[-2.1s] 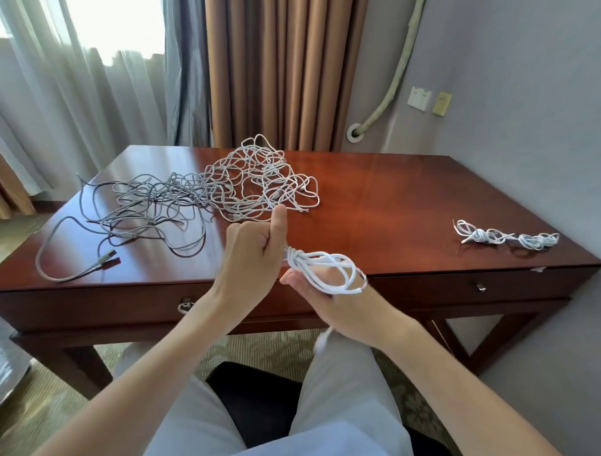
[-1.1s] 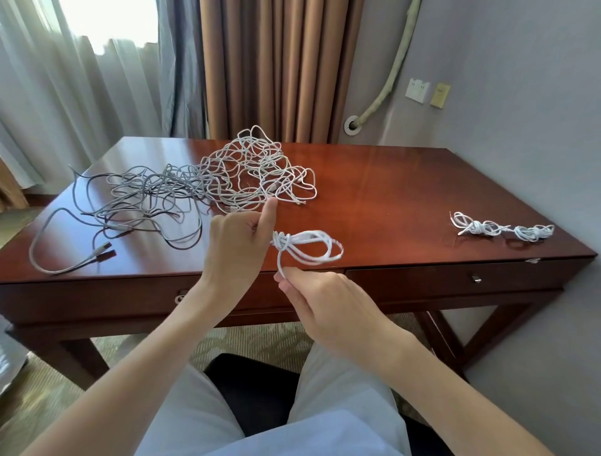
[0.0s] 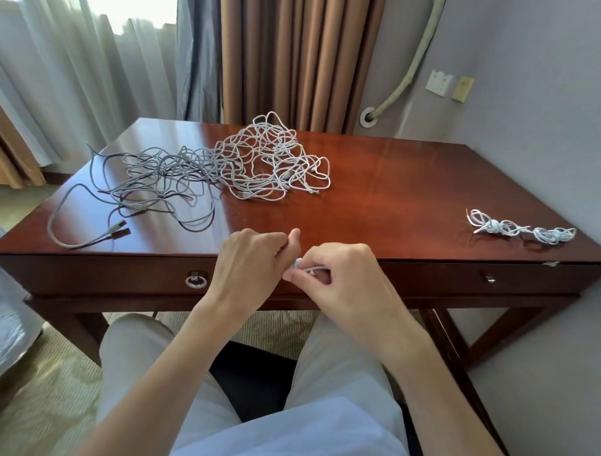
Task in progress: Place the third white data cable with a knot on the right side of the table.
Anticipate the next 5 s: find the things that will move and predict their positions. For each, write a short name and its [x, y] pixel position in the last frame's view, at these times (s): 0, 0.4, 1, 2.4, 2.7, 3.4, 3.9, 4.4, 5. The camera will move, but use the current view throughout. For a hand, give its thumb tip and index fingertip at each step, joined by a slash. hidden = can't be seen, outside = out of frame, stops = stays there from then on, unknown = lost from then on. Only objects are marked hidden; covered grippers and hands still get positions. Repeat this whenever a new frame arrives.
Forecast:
white data cable: [302, 267] [300, 283] [273, 271] [301, 290] [321, 291] [336, 283] [346, 282] [376, 235] [445, 208]
left hand: [295, 228]/[268, 265] [276, 218]/[275, 282] [252, 228]/[262, 245] [283, 235]/[290, 243] [309, 250]/[312, 243] [324, 249]/[319, 253] [318, 249]/[305, 258] [343, 201]/[336, 211] [408, 199]/[414, 198]
right hand: [283, 269]/[296, 277] [281, 274]/[302, 243] [270, 249]/[284, 242] [295, 258]/[290, 252] [316, 260]/[313, 251] [332, 255]/[329, 247] [329, 251]/[325, 248] [361, 248]/[361, 243] [454, 227]/[459, 213]

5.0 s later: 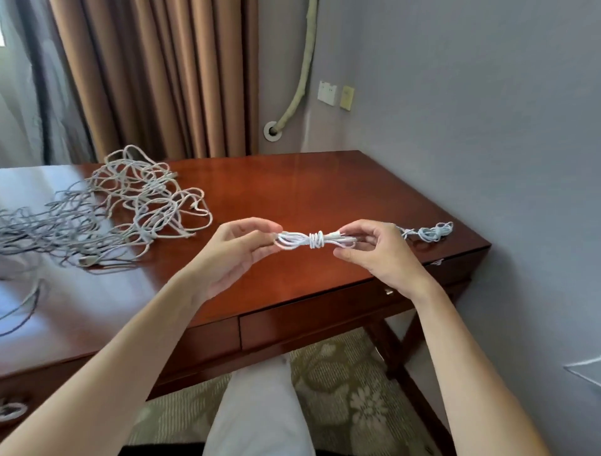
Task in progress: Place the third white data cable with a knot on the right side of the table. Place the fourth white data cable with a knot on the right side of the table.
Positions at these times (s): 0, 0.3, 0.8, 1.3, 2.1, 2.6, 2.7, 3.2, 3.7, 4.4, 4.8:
white data cable: [316, 240] [366, 209] [418, 205] [416, 212] stops
white data cable: hidden hidden hidden hidden hidden hidden hidden [189, 198] [187, 147] [183, 135] [183, 160]
white data cable: [433, 232] [433, 232] [433, 232] [434, 235] [451, 234] stops
left hand: [276, 236]/[284, 232] [343, 207]/[339, 205] [401, 213]/[396, 208] [426, 232]/[416, 221] [363, 201]/[358, 208] [220, 211]/[221, 207] [205, 210]/[204, 193] [159, 206]/[159, 212] [155, 159]/[164, 180] [130, 106]/[161, 131] [111, 131]/[128, 158]
right hand: [335, 255]/[337, 238] [379, 223]/[385, 208] [427, 213]/[429, 205] [432, 225]/[447, 231] [391, 197]/[405, 199] [226, 218]/[229, 204] [217, 214]/[210, 197] [196, 168]/[199, 193] [226, 115]/[222, 148] [244, 112]/[234, 140] [276, 135]/[271, 158]

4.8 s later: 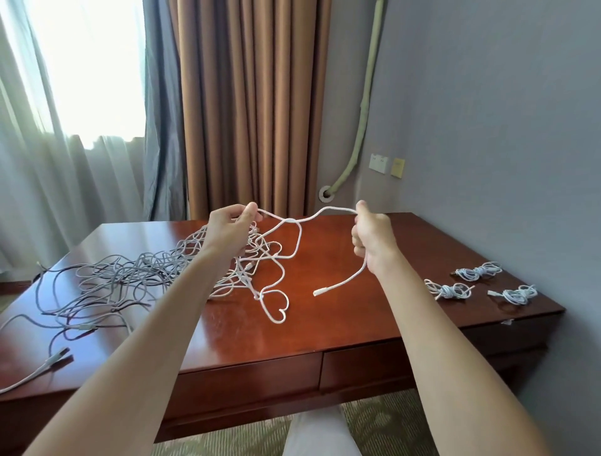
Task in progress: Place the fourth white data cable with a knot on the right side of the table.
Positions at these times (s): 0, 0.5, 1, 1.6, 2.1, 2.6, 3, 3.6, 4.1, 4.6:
white data cable: [296, 222] [288, 267] [292, 249] [309, 291] [278, 285] [277, 303] [270, 318] [266, 322] [254, 321] [261, 326]
left hand: [253, 203]/[261, 220] [267, 204]/[284, 214] [198, 231]/[208, 232] [209, 223]/[217, 228] [243, 227]/[249, 237] [215, 265]/[225, 281] [259, 247]/[270, 248] [243, 296]/[246, 291] [240, 312]/[240, 314] [259, 335]/[250, 338]
right hand: [361, 205]/[359, 222] [293, 247]/[292, 230] [342, 224]/[338, 230] [342, 256]/[354, 245] [265, 297]/[286, 302] [311, 245]/[307, 255] [261, 251]/[266, 267] [285, 267]/[278, 282] [254, 307]/[249, 312] [292, 296]/[281, 298]

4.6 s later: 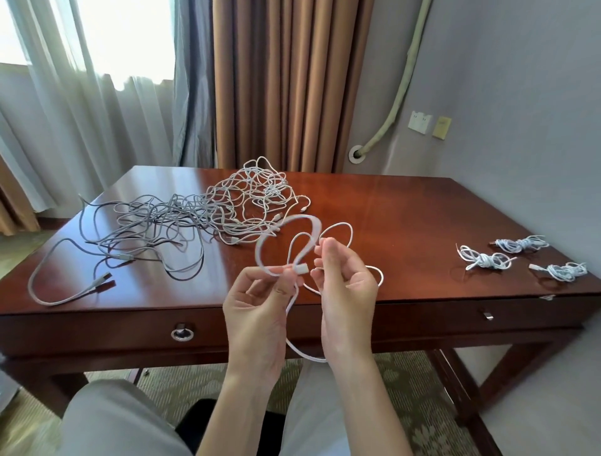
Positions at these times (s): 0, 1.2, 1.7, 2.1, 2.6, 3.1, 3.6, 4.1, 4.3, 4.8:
white data cable: [297, 268] [299, 301] [290, 292] [297, 295] [277, 293] [284, 273] [285, 325] [276, 320] [274, 319] [276, 365]
left hand: [294, 276]/[285, 278] [295, 292]/[308, 286] [262, 275]/[270, 278] [278, 287]/[292, 304] [254, 270]/[253, 301] [234, 266]/[245, 288] [271, 286]/[261, 331] [227, 264]/[224, 310] [230, 270]/[229, 311] [283, 305]/[271, 335]
right hand: [330, 241]/[316, 245] [298, 283]/[283, 295] [306, 281]/[297, 305] [308, 278]/[301, 302] [295, 284]/[295, 321] [267, 307]/[273, 309] [277, 340]/[299, 365] [278, 312]/[287, 335] [284, 293]/[285, 323] [283, 287]/[264, 283]

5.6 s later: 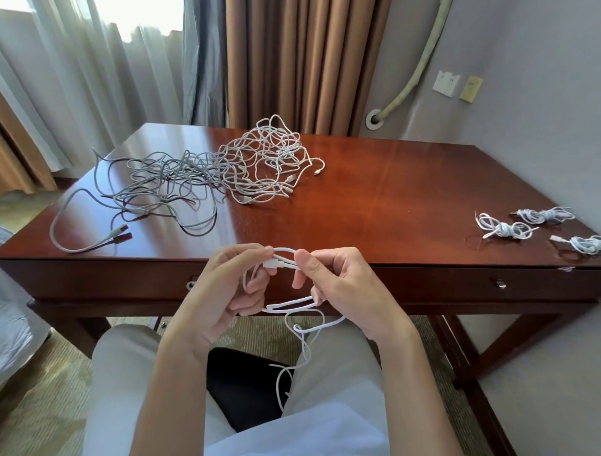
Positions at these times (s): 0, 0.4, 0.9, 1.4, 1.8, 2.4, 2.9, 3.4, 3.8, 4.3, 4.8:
white data cable: [286, 287] [283, 293] [279, 280] [282, 285] [284, 307] [287, 314] [280, 304] [264, 285] [267, 292] [255, 268] [260, 239]
left hand: [280, 248]/[278, 276] [274, 245]/[270, 282] [261, 231]/[259, 269] [257, 230]/[275, 279] [277, 229]/[270, 286] [285, 236]/[282, 296] [273, 236]/[259, 284] [245, 232]/[218, 264] [258, 226]/[231, 259] [214, 243]/[201, 269] [229, 239]/[228, 276]
right hand: [295, 249]/[296, 288] [287, 249]/[279, 278] [298, 246]/[282, 272] [293, 245]/[316, 284] [286, 255]/[291, 293] [281, 259]/[292, 293] [281, 256]/[289, 290] [275, 250]/[268, 281] [274, 248]/[268, 279] [250, 299]/[255, 270] [270, 248]/[267, 267]

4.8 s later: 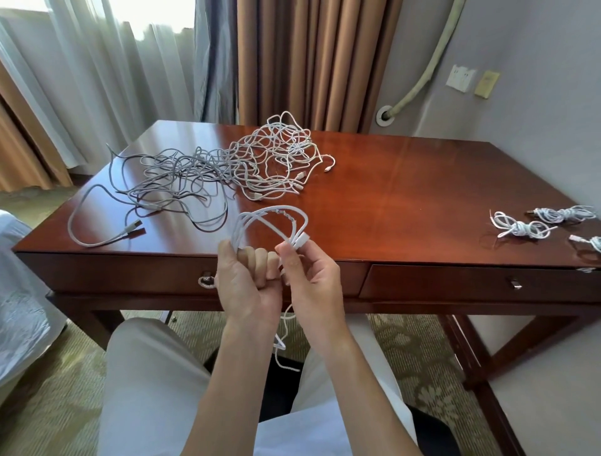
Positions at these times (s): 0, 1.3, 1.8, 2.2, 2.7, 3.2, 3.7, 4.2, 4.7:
white data cable: [272, 235] [287, 284] [295, 290] [297, 288] [294, 288] [299, 291] [302, 293] [300, 299] [301, 264]
left hand: [241, 234]/[240, 271] [280, 244]/[260, 280] [292, 244]/[269, 283] [292, 252]/[264, 286] [295, 247]/[274, 290] [301, 250]/[286, 297] [287, 239]/[258, 294] [293, 261]/[281, 295] [278, 224]/[285, 285]
right hand: [282, 244]/[279, 263] [298, 251]/[312, 289] [303, 260]/[314, 300] [303, 260]/[311, 294] [305, 271]/[312, 316] [307, 258]/[318, 307] [319, 252]/[323, 281] [285, 286]/[293, 292] [297, 268]/[288, 267]

